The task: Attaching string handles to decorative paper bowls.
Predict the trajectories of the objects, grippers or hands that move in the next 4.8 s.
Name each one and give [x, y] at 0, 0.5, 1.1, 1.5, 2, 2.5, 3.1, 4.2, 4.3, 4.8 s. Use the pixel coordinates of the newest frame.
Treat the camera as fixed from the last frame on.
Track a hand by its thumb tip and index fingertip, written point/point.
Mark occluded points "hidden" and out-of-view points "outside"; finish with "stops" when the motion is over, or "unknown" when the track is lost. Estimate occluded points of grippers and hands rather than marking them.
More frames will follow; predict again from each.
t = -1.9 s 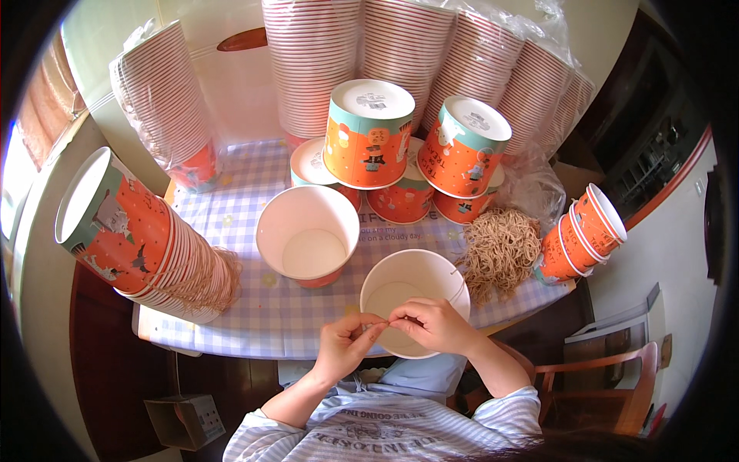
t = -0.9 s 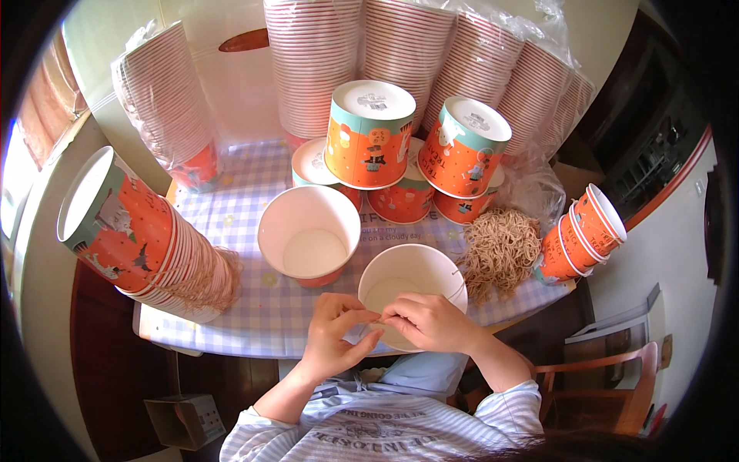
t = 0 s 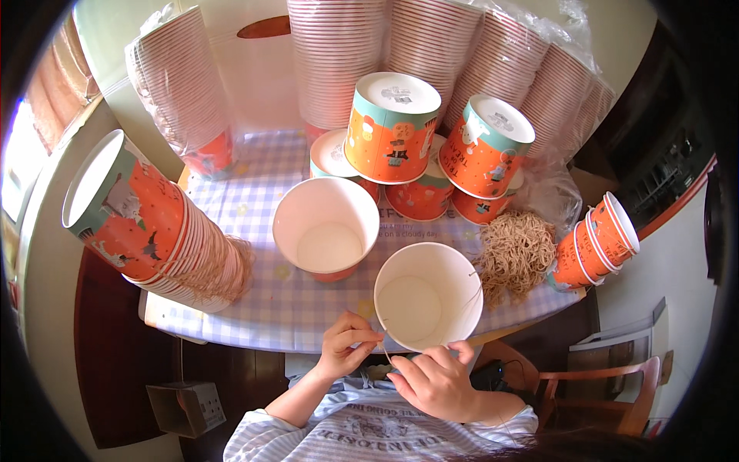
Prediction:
orange and teal paper bowl: [428, 297] [427, 297] [427, 298] [430, 287] [434, 287] [430, 301] [87, 222] [116, 196] [116, 199] [124, 205]
tan twine string: [389, 359] [450, 348] [448, 350] [450, 341] [449, 333] [472, 316] hidden [115, 300] stops
left hand: [377, 341]/[380, 337] [377, 349]/[379, 344] [373, 327]/[377, 326] [384, 315]/[386, 314] [387, 309]/[388, 310] [370, 304]/[385, 289] [60, 226]/[69, 217] [87, 221]/[102, 204] [91, 233]/[105, 201] [110, 240]/[113, 207]
right hand: [395, 377]/[399, 367] [392, 364]/[390, 360] [394, 369]/[391, 368] [408, 369]/[403, 365] [410, 365]/[405, 361] [449, 344]/[455, 338] [139, 117]/[144, 114] [167, 212]/[166, 148] [168, 212]/[170, 151] [174, 225]/[177, 165]

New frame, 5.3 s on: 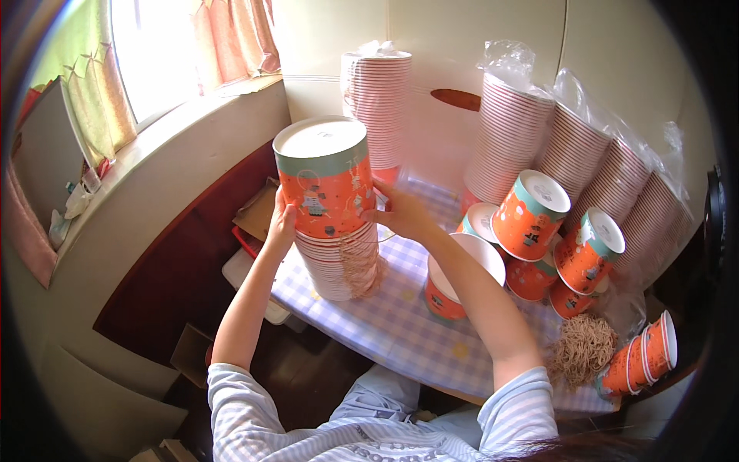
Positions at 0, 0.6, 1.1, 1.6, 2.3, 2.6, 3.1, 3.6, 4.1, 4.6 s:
orange and teal paper bowl: [458, 281] [461, 275] [470, 330] [477, 333] [473, 331] [474, 333] [457, 320] [448, 323] [450, 324] [457, 327]
tan twine string: hidden hidden hidden hidden [544, 340] [566, 285] [528, 323] [496, 329] [494, 333] [501, 342]
right hand: [361, 218]/[372, 178] [466, 321]/[464, 305] [513, 356]/[516, 346] [541, 343]/[547, 338] [540, 340]/[542, 337] [562, 285]/[564, 287] [533, 327]/[535, 321] [500, 335]/[502, 330] [495, 337]/[498, 334] [503, 347]/[507, 343]

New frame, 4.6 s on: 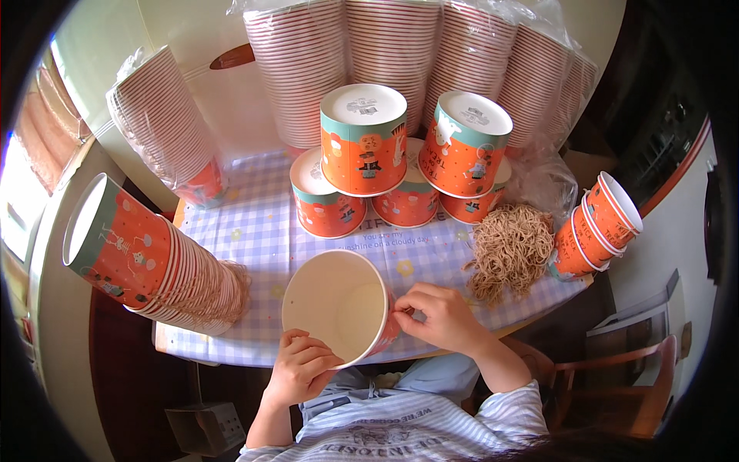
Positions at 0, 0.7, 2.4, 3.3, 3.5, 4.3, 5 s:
orange and teal paper bowl: [339, 308] [359, 322] [363, 310] stops
tan twine string: [393, 311] [413, 327] [429, 334] [426, 308] [426, 313] [434, 306] [426, 315]
left hand: [335, 367]/[341, 360] [355, 385]/[359, 377] [414, 310]/[416, 316] [421, 324]/[423, 320] [420, 325]/[423, 321] [425, 311]/[431, 309] [402, 325]/[402, 316]
right hand: [398, 316]/[400, 310] [418, 333]/[414, 324] [436, 340]/[436, 319] [434, 326]/[433, 311] [426, 328]/[428, 315] [430, 322]/[434, 311] [437, 316]/[435, 311]

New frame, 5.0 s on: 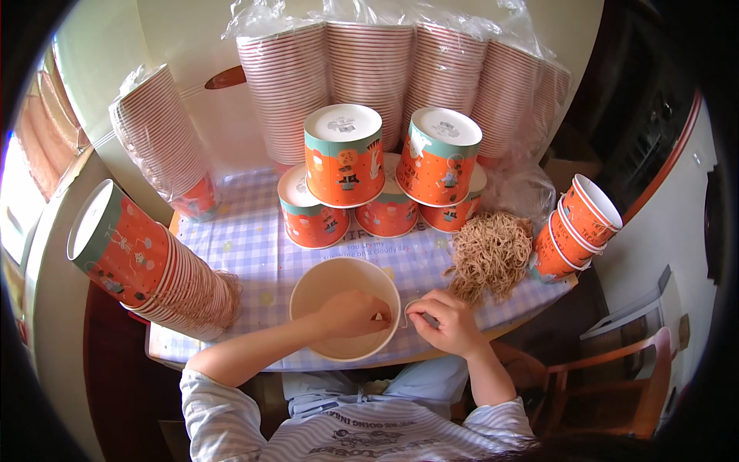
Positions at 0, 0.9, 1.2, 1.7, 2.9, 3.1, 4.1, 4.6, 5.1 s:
tan twine string: [405, 315] [415, 306] [411, 305] [405, 301] [397, 307] [393, 302] [390, 312] [399, 309] [403, 317]
left hand: [384, 327]/[384, 319] [397, 310]/[410, 302] [397, 308]/[411, 294] [398, 306]/[399, 307] [392, 316]/[386, 309] [393, 310]/[385, 299] [375, 311]/[378, 306] [390, 319]/[393, 310] [390, 324]/[393, 316]
right hand: [415, 315]/[412, 310] [430, 316]/[424, 294] [427, 310]/[416, 291] [427, 303]/[413, 303] [395, 318]/[398, 305] [396, 313]/[398, 306] [396, 313]/[400, 307] [400, 314]/[403, 308] [408, 320]/[409, 315]

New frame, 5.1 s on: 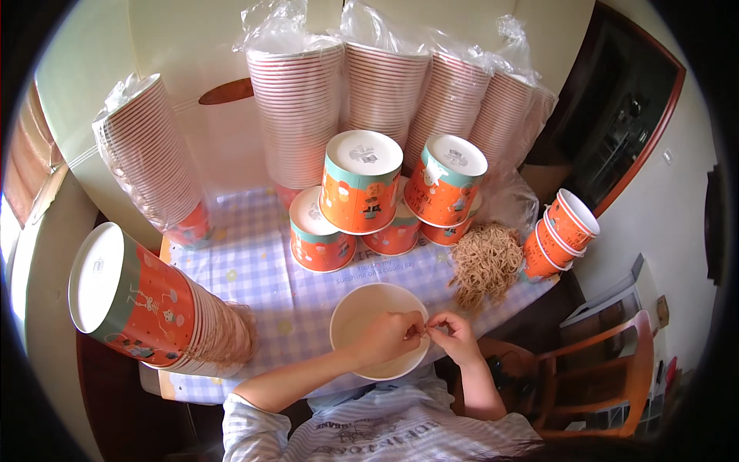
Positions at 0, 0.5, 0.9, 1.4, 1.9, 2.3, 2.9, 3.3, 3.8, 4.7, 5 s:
orange and teal paper bowl: [380, 330] [363, 308] [354, 276] [353, 276] [353, 278] [359, 279] [367, 276] [345, 277] stops
tan twine string: [425, 329] [399, 305] [385, 274] [386, 271] [388, 274] [395, 276] [400, 276] [386, 275] [388, 277] stops
left hand: [417, 337]/[418, 330] [396, 309]/[395, 302] [377, 282]/[376, 273] [381, 278]/[382, 268] [381, 281]/[380, 275] [384, 284]/[385, 279] [387, 284]/[388, 280] [373, 281]/[372, 275] [379, 281]/[378, 276] [382, 282]/[383, 277] [387, 286]/[387, 274]
right hand: [427, 331]/[427, 326] [400, 307]/[403, 301] [388, 276]/[388, 268] [392, 273]/[391, 266] [393, 277]/[394, 268] [402, 274]/[403, 261] [413, 269]/[410, 261] [400, 271]/[395, 264] [401, 282]/[392, 271] [393, 285]/[392, 277] [395, 278]/[397, 270]

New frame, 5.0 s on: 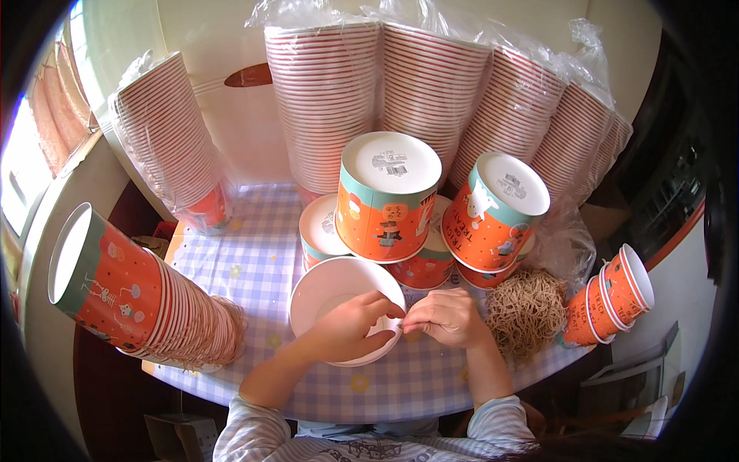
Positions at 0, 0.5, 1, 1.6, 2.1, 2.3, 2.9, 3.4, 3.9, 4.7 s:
tan twine string: [401, 326] [403, 324] [403, 317] [402, 311] [400, 311] [398, 311] [390, 312] [408, 325] [406, 330] [418, 347]
left hand: [393, 334]/[397, 319] [394, 327]/[392, 322] [386, 317]/[384, 312] [383, 303]/[379, 300] [375, 302]/[375, 300] [376, 300]/[374, 297] [363, 307]/[359, 295] [403, 336]/[404, 323] [397, 333]/[401, 326] [410, 373]/[424, 362]
right hand: [404, 328]/[409, 320] [407, 324]/[410, 317] [415, 320]/[416, 314] [424, 313]/[421, 310] [424, 320]/[420, 315] [419, 320]/[415, 315] [415, 316]/[411, 312] [418, 328]/[417, 320] [415, 333]/[419, 325] [446, 403]/[449, 394]

